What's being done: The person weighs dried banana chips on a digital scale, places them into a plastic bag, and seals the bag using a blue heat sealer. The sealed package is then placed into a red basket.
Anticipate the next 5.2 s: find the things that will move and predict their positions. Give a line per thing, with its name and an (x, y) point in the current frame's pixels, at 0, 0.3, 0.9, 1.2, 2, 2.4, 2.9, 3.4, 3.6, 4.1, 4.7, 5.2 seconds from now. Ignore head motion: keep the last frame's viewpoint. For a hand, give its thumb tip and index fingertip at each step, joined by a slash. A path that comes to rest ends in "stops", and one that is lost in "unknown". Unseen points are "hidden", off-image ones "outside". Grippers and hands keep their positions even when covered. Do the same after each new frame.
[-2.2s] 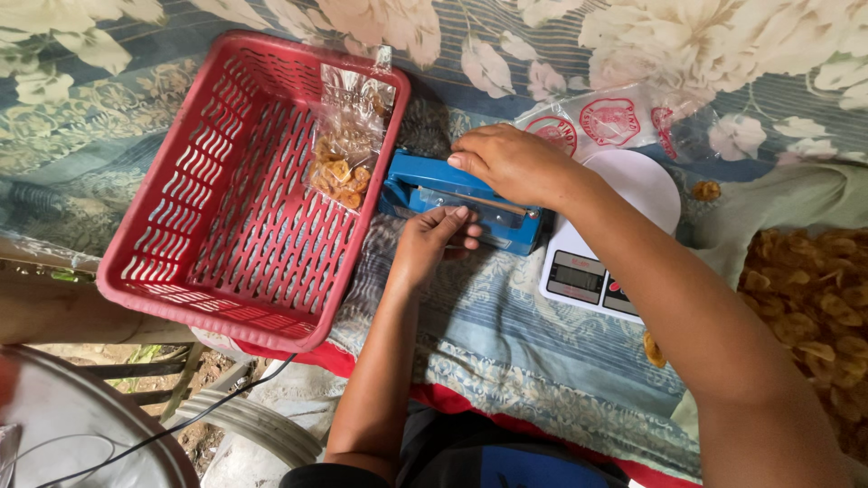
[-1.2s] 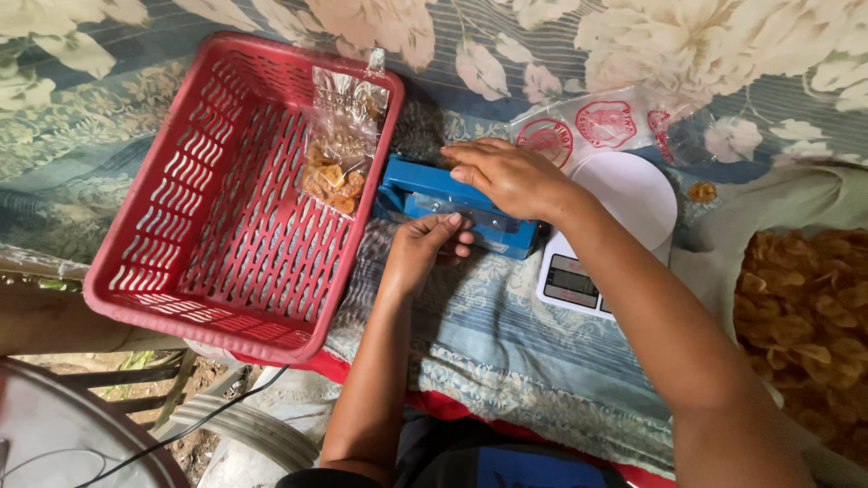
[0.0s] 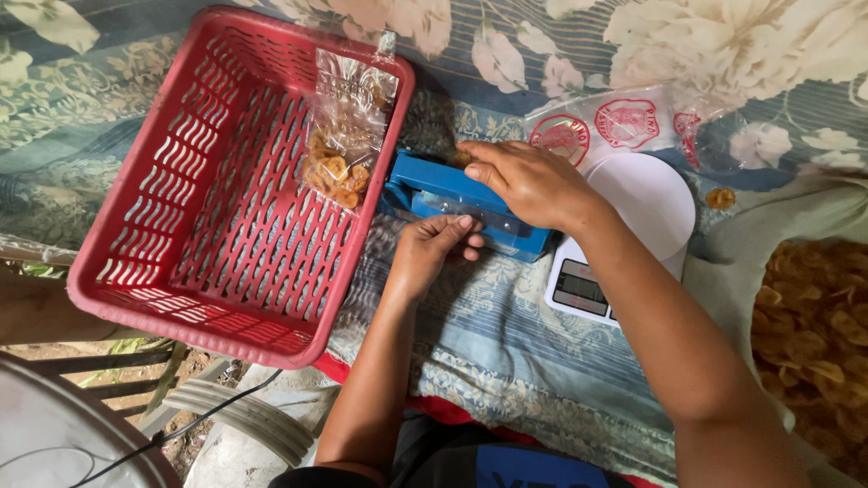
left hand: (464, 220)/(476, 227) (469, 225)/(480, 232) (469, 221)/(481, 226) (471, 216)/(482, 224) (480, 222)/(493, 227) (478, 228)/(489, 233) (481, 225)/(492, 228) (481, 219)/(493, 223) stops
right hand: (471, 170)/(465, 144) (471, 171)/(466, 144) (465, 161)/(468, 133) (458, 151)/(464, 118) (448, 142)/(455, 105) (451, 144)/(458, 106) (452, 146)/(460, 110) (461, 149)/(465, 125) (463, 152)/(466, 129) (465, 154)/(468, 131) (468, 157)/(469, 143) (470, 158)/(470, 145)

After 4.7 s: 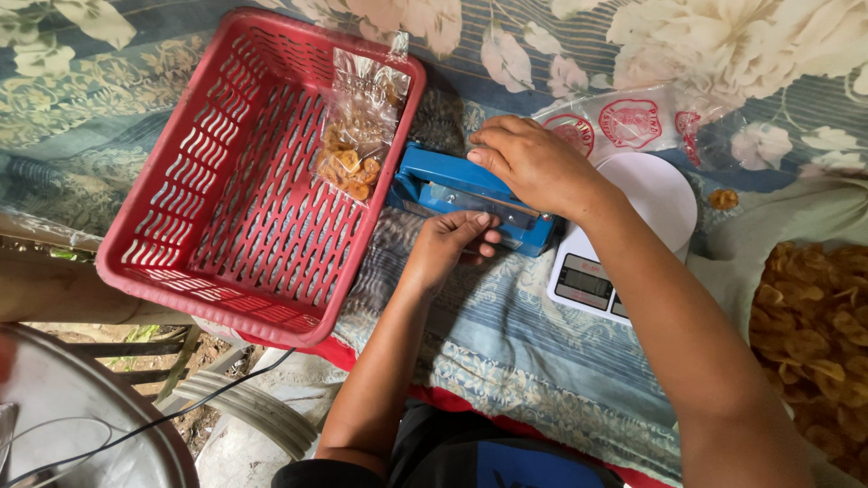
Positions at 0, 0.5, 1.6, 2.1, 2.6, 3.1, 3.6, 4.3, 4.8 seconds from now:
clear bag of banana chips: (481, 206) (482, 207) (480, 208) (482, 209) (479, 209) (483, 160) stops
right hand: (475, 157)/(476, 143) (477, 157)/(477, 145) (477, 155)/(478, 143) (480, 158)/(479, 146) (480, 159)/(477, 142) (505, 162)/(484, 131) (511, 161)/(487, 140) (505, 157)/(482, 139) (506, 144)/(490, 128)

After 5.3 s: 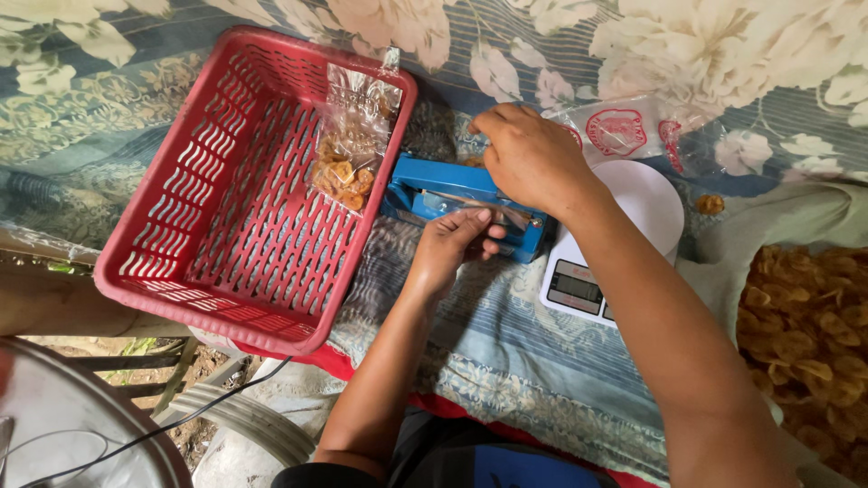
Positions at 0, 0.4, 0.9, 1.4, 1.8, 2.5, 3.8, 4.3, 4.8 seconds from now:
clear bag of banana chips: (473, 163) (474, 202) (475, 203) (477, 213) (477, 212) (476, 172) stops
right hand: (497, 145)/(481, 130) (494, 145)/(478, 130) (493, 147)/(477, 129) (495, 151)/(479, 136) (495, 158)/(478, 145) (497, 165)/(480, 151) (503, 167)/(482, 164) stops

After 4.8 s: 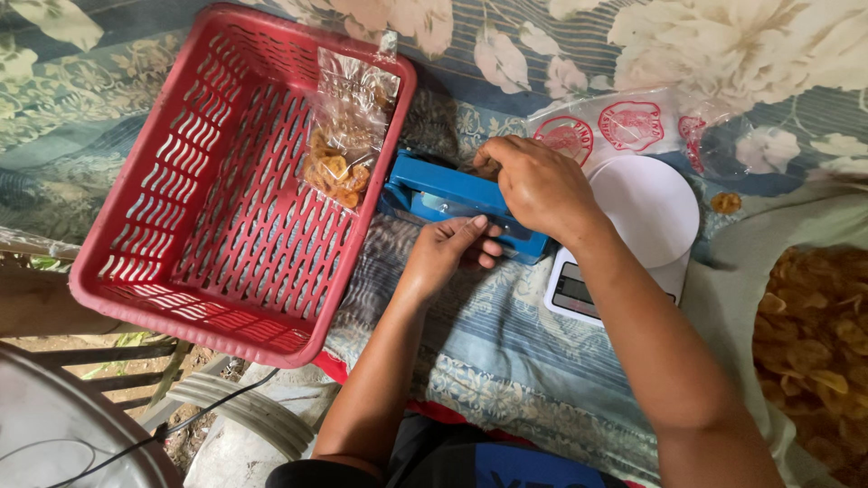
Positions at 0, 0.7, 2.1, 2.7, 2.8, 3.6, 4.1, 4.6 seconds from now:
clear bag of banana chips: (483, 172) (481, 169) (482, 206) (479, 206) (478, 206) (476, 205) (476, 205) (479, 169)
right hand: (509, 170)/(486, 159) (505, 164)/(489, 151) (517, 131)/(494, 114) (512, 130)/(489, 118) (509, 131)/(488, 120) (506, 151)/(485, 140) (505, 157)/(484, 147) (507, 165)/(486, 153)

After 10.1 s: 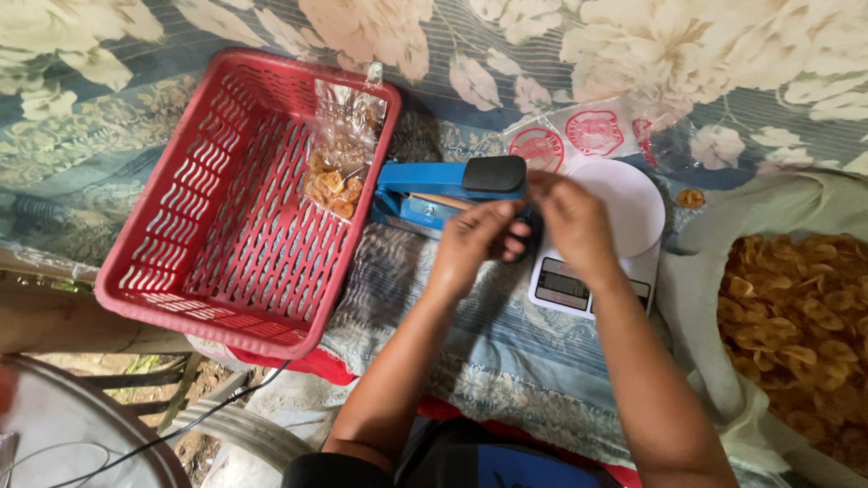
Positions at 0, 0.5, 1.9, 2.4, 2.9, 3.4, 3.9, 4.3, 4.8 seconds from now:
clear bag of banana chips: (523, 206) (673, 199) (630, 233) (625, 238) (618, 243) (615, 246) (498, 209) (284, 70) (300, 90)
left hand: (503, 209)/(518, 209) (647, 221)/(610, 146) (623, 214)/(630, 202) (617, 217)/(627, 204) (611, 214)/(617, 204) (608, 216)/(615, 206) (473, 176)/(479, 169) (244, 47)/(261, 48) (262, 44)/(277, 54)
right hand: (543, 195)/(534, 181) (746, 178)/(734, 172) (645, 237)/(647, 207) (644, 230)/(646, 213) (631, 226)/(633, 206) (629, 227)/(630, 208) (562, 187)/(552, 170) (578, 140)/(569, 128) (576, 131)/(568, 126)

